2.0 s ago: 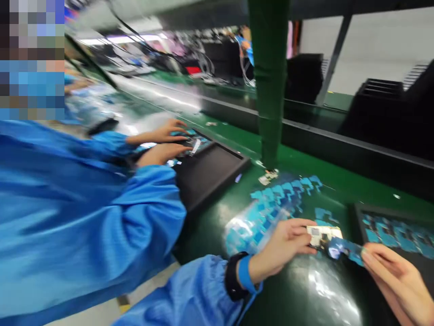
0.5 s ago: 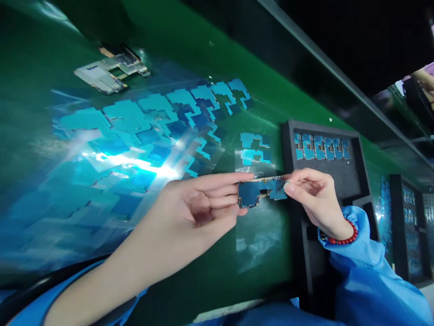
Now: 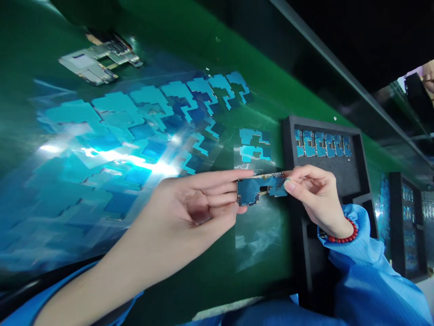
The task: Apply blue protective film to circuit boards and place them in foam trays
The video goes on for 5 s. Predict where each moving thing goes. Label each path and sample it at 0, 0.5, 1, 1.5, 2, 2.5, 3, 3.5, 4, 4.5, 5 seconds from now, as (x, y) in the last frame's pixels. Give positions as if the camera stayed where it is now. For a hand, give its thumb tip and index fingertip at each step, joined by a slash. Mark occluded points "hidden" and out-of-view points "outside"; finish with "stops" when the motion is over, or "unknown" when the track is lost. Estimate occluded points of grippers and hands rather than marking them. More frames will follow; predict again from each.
phone circuit board: (262, 187) (261, 188) (261, 187) (260, 186) (256, 187) (256, 188) (256, 187) (259, 189) (258, 205) (260, 212) (274, 221)
blue protective film piece: (262, 188) (261, 189) (261, 188) (260, 187) (256, 189) (256, 188) (256, 187) (259, 190) (257, 207) (258, 214) (273, 221)
left hand: (245, 206)/(251, 176) (248, 203)/(254, 175) (251, 205)/(254, 176) (253, 198)/(252, 177) (252, 193)/(248, 181) (255, 191)/(248, 180) (258, 191)/(246, 179) (259, 200)/(251, 191) (277, 224)/(267, 211) (280, 237)/(269, 229) (277, 243)/(260, 229)
right hand: (283, 185)/(289, 183) (283, 186)/(289, 184) (281, 186)/(288, 183) (280, 186)/(286, 185) (278, 190)/(283, 189) (278, 187)/(284, 190) (276, 190)/(278, 175) (278, 188)/(276, 182) (287, 196)/(275, 188) (276, 211)/(266, 201) (304, 212)/(284, 201)

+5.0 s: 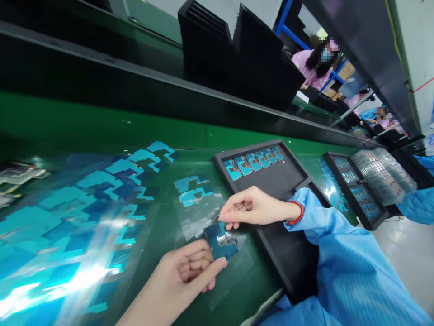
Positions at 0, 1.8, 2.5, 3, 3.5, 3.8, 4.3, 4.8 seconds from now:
phone circuit board: (220, 241) (254, 198) (270, 193) (278, 178) (282, 170) (284, 166) (287, 169) (287, 169)
blue protective film piece: (220, 241) (254, 199) (270, 192) (277, 178) (282, 169) (284, 166) (287, 170) (287, 170)
black foam tray: (279, 204) (279, 204) (296, 203) (339, 195) (334, 191) (319, 194) (307, 183) (307, 183)
clear plastic backing sheet: (207, 222) (207, 222) (207, 222) (207, 222) (207, 222) (207, 222) (207, 222) (220, 224)
right hand: (224, 220)/(222, 220) (296, 212)/(291, 193) (347, 276)/(333, 268) (393, 253)/(388, 240) (354, 239)/(352, 230) (323, 246)/(320, 236) (243, 236)/(229, 213) (221, 210)/(208, 202)

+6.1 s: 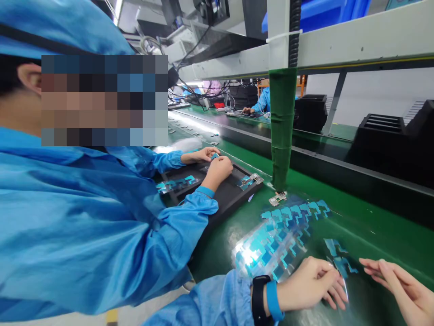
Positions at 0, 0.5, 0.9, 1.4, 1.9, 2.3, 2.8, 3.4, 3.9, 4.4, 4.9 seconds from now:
phone circuit board: (278, 198) (278, 198) (278, 198) (278, 198) (278, 198) (278, 198) (278, 198) (276, 197) (332, 258) (338, 269) (336, 276)
blue protective film piece: (344, 266) (345, 271) (346, 276) (346, 282) (354, 286) (347, 269) (342, 261) (340, 264) (366, 293) (339, 273) (336, 278)
clear plastic backing sheet: (344, 290) (347, 295) (343, 294) outside (340, 325) outside outside stops
blue protective film piece: (335, 246) (336, 252) (338, 258) (339, 266) (326, 247) (335, 251) (324, 248) stops
left hand: (344, 271)/(340, 291) (357, 313)/(355, 312) (347, 274)/(346, 303) (342, 262)/(351, 281) (327, 247)/(322, 240) (332, 261)/(331, 268) (291, 211)/(292, 207) (275, 196)/(271, 195) (337, 255)/(328, 247) (328, 263)/(327, 256) (330, 282)/(333, 259)

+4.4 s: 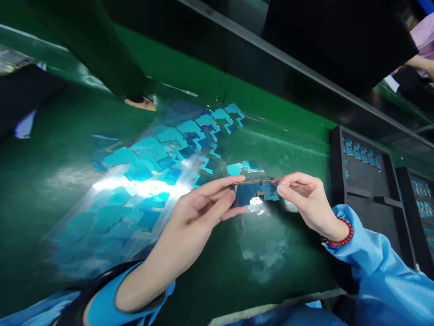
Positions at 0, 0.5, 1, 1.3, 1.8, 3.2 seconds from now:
left hand: (243, 194)/(244, 181) (247, 212)/(250, 182) (242, 207)/(245, 182) (240, 213)/(246, 184) (242, 214)/(248, 182) (247, 201)/(246, 190)
right hand: (277, 191)/(278, 190) (274, 192)/(279, 191) (272, 194)/(277, 191) (272, 194)/(278, 191) (272, 193)/(276, 191) (268, 194)/(272, 193)

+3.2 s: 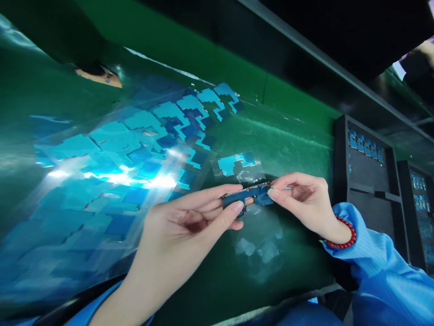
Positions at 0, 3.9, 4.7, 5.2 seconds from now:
phone circuit board: (248, 197) (365, 172) (400, 193) hidden
blue protective film piece: (248, 197) (365, 172) (400, 193) hidden
clear plastic backing sheet: (254, 225) (254, 225) (254, 225) (246, 219)
blue protective film piece: (235, 163) (235, 163) (235, 163) (241, 185)
left hand: (243, 203)/(242, 190) (253, 214)/(244, 200) (233, 181)/(234, 191) (252, 207)/(256, 203)
right hand: (268, 195)/(272, 193) (351, 174)/(356, 159) (274, 203)/(257, 193) (260, 229)/(244, 203)

